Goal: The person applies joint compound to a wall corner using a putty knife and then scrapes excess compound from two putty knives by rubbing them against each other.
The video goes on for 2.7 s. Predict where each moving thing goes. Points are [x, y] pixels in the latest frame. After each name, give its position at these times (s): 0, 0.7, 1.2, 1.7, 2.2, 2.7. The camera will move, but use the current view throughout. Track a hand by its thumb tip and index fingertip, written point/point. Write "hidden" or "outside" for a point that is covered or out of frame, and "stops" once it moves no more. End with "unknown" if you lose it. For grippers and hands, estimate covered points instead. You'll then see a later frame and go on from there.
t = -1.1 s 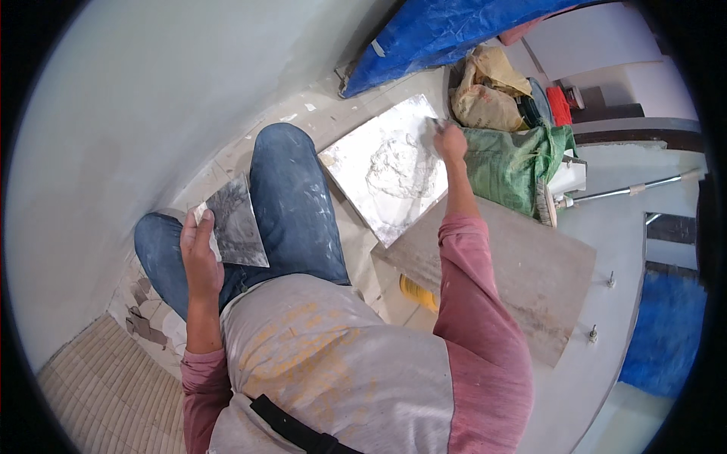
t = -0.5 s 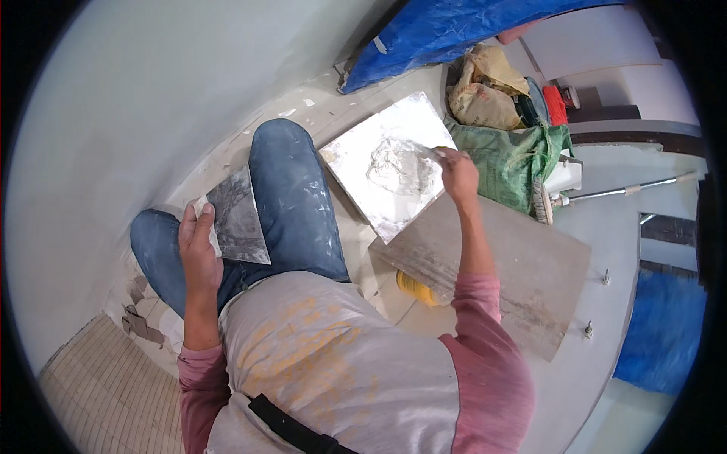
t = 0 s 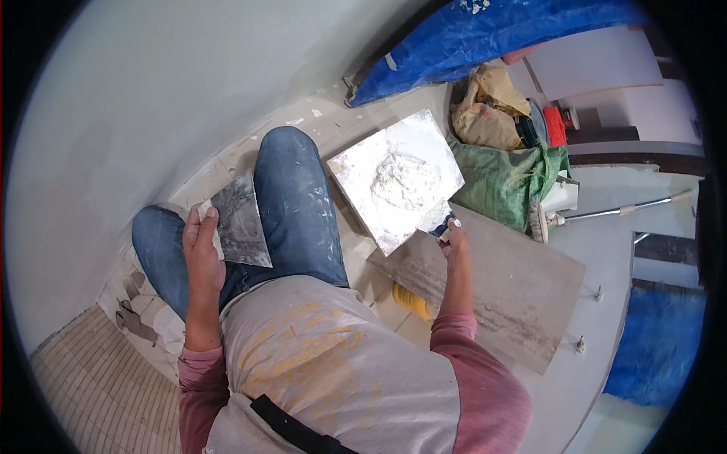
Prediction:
putty knife with dark blue handle: [438, 220] [428, 192] [439, 166] [401, 205] [426, 183] [428, 166]
right hand: [449, 214]/[446, 217] [440, 181]/[439, 179] [449, 162]/[449, 159] [413, 213]/[403, 204] [439, 188]/[426, 183] [447, 173]/[438, 165]

